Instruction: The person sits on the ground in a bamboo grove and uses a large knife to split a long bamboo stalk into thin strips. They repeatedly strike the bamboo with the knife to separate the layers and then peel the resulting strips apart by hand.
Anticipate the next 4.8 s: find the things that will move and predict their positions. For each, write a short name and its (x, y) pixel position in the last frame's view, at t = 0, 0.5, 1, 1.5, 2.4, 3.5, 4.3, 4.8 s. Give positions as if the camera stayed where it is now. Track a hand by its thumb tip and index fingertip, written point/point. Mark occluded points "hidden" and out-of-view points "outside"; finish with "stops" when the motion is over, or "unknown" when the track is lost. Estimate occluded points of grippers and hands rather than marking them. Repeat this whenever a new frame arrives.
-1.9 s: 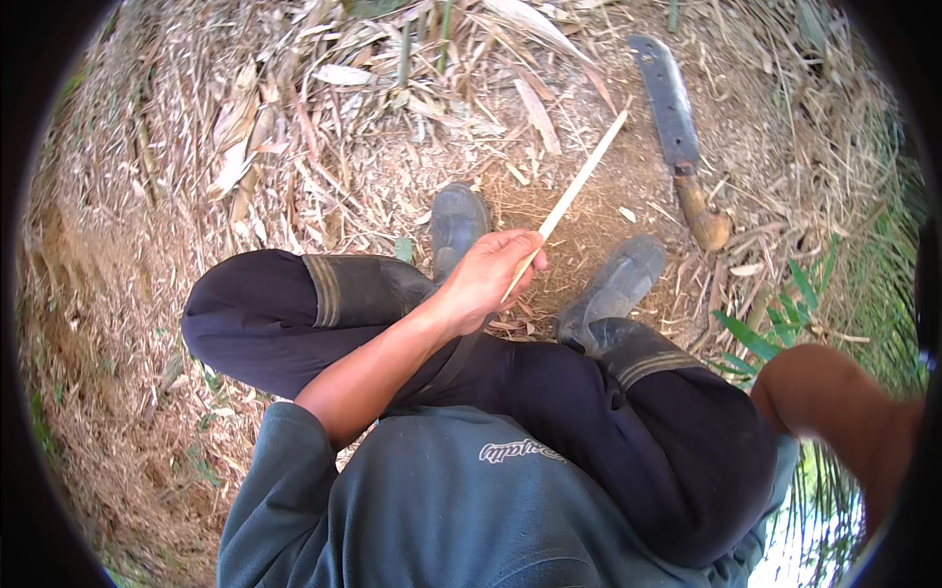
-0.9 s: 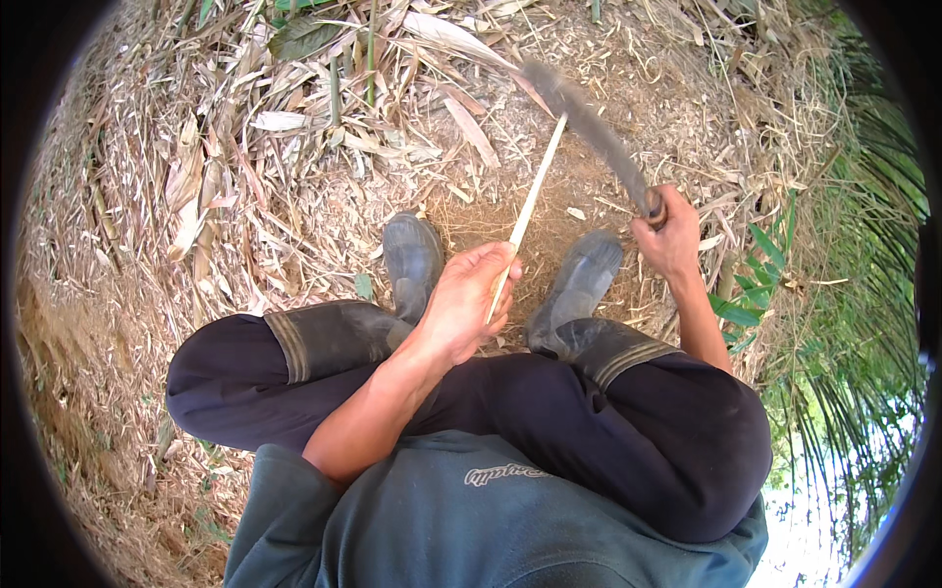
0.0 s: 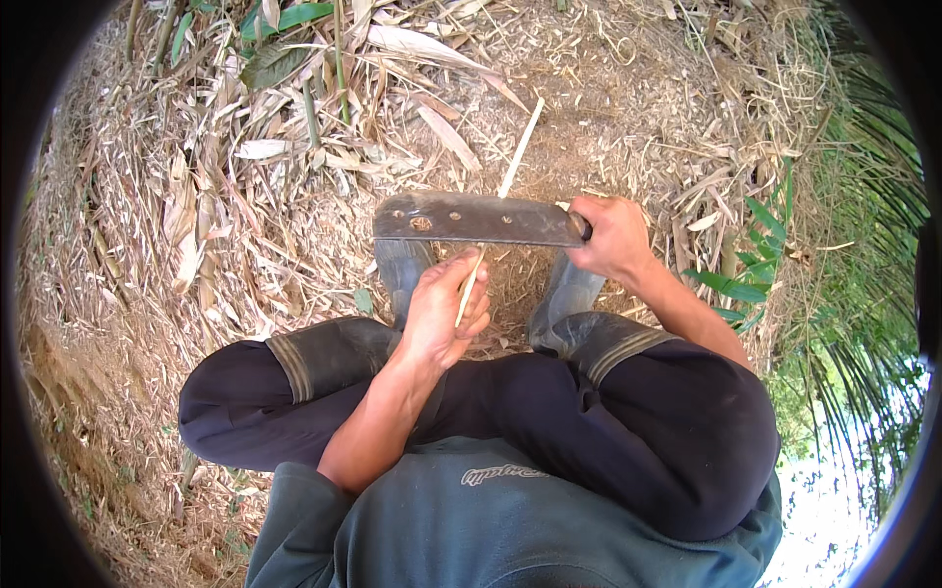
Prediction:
large knife with wooden handle: (512, 222) (526, 171) (536, 179) (572, 137) (561, 157) (586, 117) (539, 164) (585, 115)
left hand: (471, 248)/(486, 271) (477, 245)/(491, 269) (469, 238)/(483, 264) (466, 233)/(478, 261) (473, 237)/(488, 265) (463, 228)/(484, 251) (457, 229)/(480, 241) (489, 245)/(498, 258)
right hand: (576, 233)/(586, 224) (583, 201)/(591, 190) (597, 195)/(602, 183) (622, 171)/(629, 166) (621, 194)/(626, 187) (636, 162)/(641, 158) (607, 191)/(609, 183) (628, 165)/(633, 160)

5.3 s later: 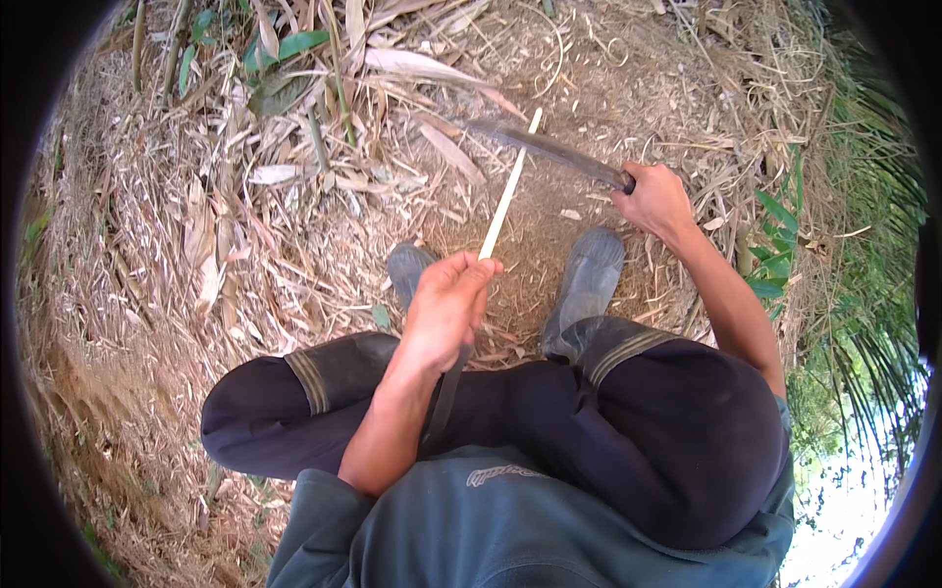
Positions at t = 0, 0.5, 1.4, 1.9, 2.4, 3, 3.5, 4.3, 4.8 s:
large knife with wooden handle: (565, 154) (585, 125) (539, 162) (535, 166) (530, 191) (562, 148) (535, 192) (551, 156) (582, 128)
left hand: (487, 255)/(499, 267) (486, 274)/(485, 277) (483, 256)/(510, 258) (474, 255)/(505, 254) (476, 249)/(506, 248) (476, 247)/(508, 246) (465, 242)/(500, 248) (457, 241)/(495, 239) (450, 247)/(495, 253)
right hand: (623, 190)/(627, 185) (635, 171)/(643, 164) (597, 207)/(595, 199) (593, 200)/(597, 194) (601, 204)/(602, 194) (622, 171)/(629, 163) (605, 206)/(608, 201) (603, 196)/(611, 189) (627, 177)/(633, 170)

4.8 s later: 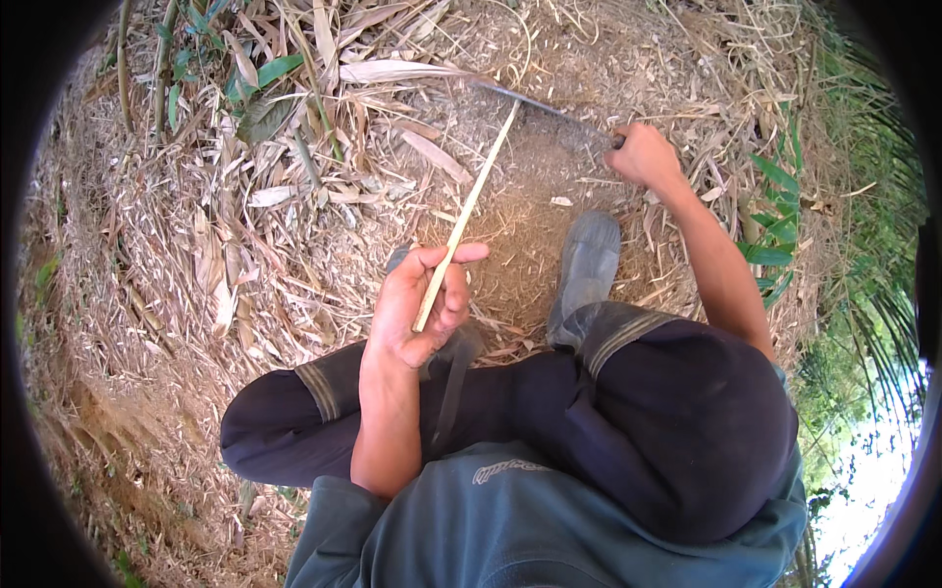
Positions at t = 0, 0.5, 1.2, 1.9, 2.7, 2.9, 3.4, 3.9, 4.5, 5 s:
large knife with wooden handle: (561, 115) (583, 98) (601, 101) (601, 101) (582, 102) (582, 111) (563, 129) (440, 234) (465, 226) (535, 133)
thin pale bamboo strip: (467, 210) (443, 221) (485, 143) (462, 160) (434, 174) (426, 177) (434, 183) (450, 191) (469, 189) (480, 214)
left hand: (437, 249)/(481, 250) (398, 251)/(431, 223) (418, 216)/(392, 175) (454, 261)/(454, 245) (373, 240)/(357, 235) (361, 243)/(352, 247) (374, 251)/(366, 259) (404, 273)/(394, 279) (423, 287)/(412, 291) (449, 303)/(440, 305)
right hand: (614, 158)/(620, 151) (628, 127)/(642, 106) (485, 213)/(488, 246) (506, 161)/(495, 202) (633, 136)/(648, 106) (632, 151)/(647, 122) (602, 207)/(610, 185) (532, 246)/(530, 220) (554, 239)/(555, 223) (596, 186)/(591, 171)

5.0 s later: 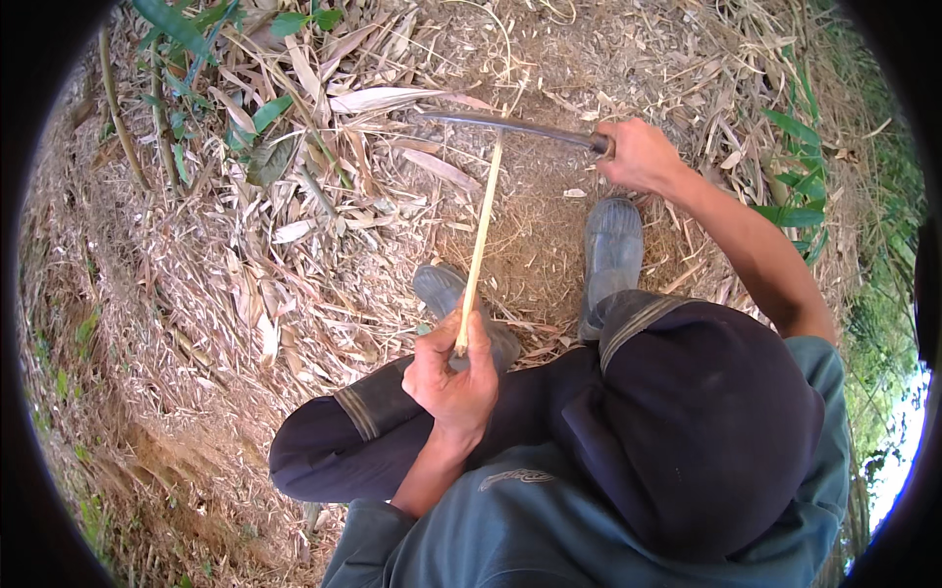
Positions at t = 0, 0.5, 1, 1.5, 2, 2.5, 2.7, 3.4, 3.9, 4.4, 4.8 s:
large knife with wooden handle: (533, 129) (554, 120) (557, 126) (551, 43) outside (266, 49) (267, 85) (226, 129) (243, 95) (224, 106) (235, 96)
thin pale bamboo strip: (483, 228) (450, 229) (471, 220) (99, 328) (121, 218) outside outside (188, 17) (260, 155) (199, 92) (215, 7)
left hand: (466, 321)/(458, 324) (420, 308)/(414, 314) (455, 280)/(467, 283) (160, 412)/(172, 394) (188, 323)/(220, 322) (284, 104)/(309, 103) (339, 105)/(335, 90) (273, 129)/(266, 104) (276, 242)/(306, 255) (246, 204)/(274, 196) (270, 102)/(265, 89)
right hand: (606, 173)/(599, 157) (625, 154)/(622, 140) (620, 161)/(622, 144) (626, 111)/(641, 92) outside outside (348, 25)/outside (267, 72)/(257, 35) (299, 45)/(299, 9) (276, 67)/(281, 26) (293, 47)/(287, 16)

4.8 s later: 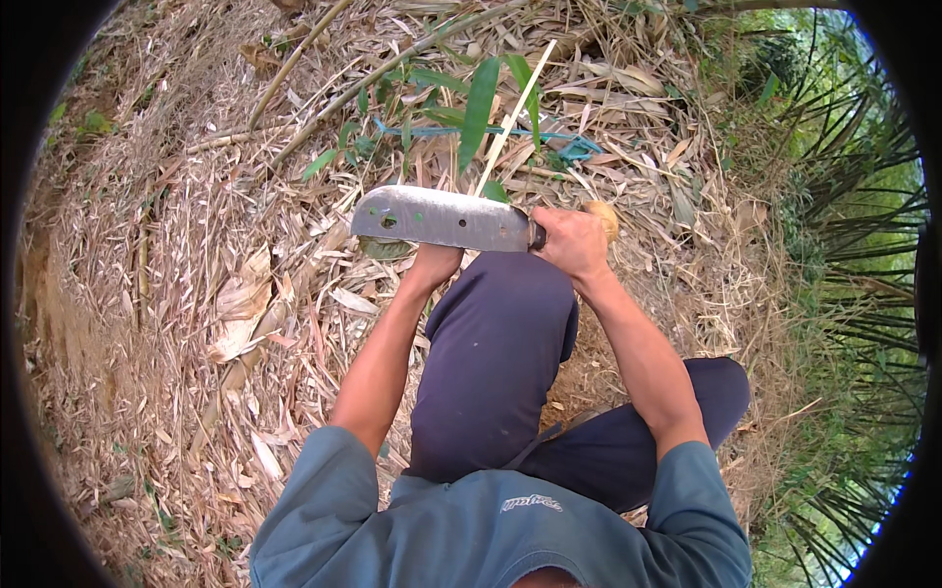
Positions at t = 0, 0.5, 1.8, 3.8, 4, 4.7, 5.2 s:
thin pale bamboo strip: (497, 147) (481, 173) (470, 163) (414, 285) (482, 144) (419, 361) (468, 149)
left hand: (467, 236)/(467, 224) (447, 259)/(453, 257) (443, 249)/(442, 244) (394, 355)/(394, 345) (451, 224)/(454, 214) (400, 406)/(398, 386) (440, 230)/(436, 222)

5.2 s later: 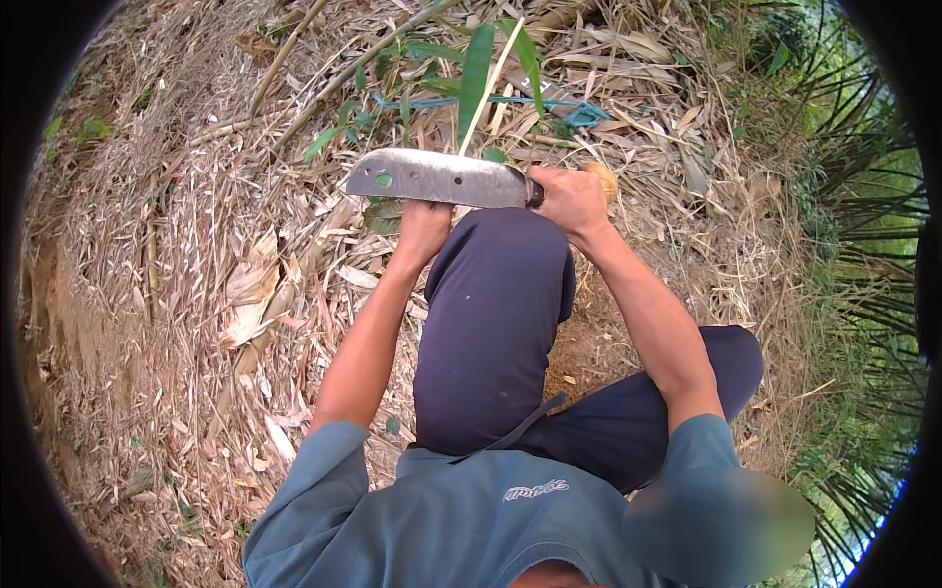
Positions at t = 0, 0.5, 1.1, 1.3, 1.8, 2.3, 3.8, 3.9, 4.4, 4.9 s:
large knife with wooden handle: (473, 181) (487, 185) (478, 181) (490, 188) (495, 179) (491, 182) (493, 177) (490, 181) stops
thin pale bamboo strip: (477, 116) (454, 227) (477, 112) (486, 128) (404, 339) (497, 123) (428, 330) (398, 318) (491, 133) (418, 233)
left hand: (450, 198)/(446, 190) (427, 311)/(426, 291) (453, 193)/(455, 188) (459, 206)/(465, 213) (395, 395)/(393, 377) (462, 198)/(466, 197) (406, 375)/(407, 355) (390, 385)/(390, 366) (456, 221)/(452, 208) (409, 300)/(404, 281)
right hand: (528, 202)/(539, 182) (536, 205)/(549, 185) (527, 203)/(544, 185) (539, 205)/(552, 185) (536, 209)/(556, 193) (534, 202)/(548, 186) stops

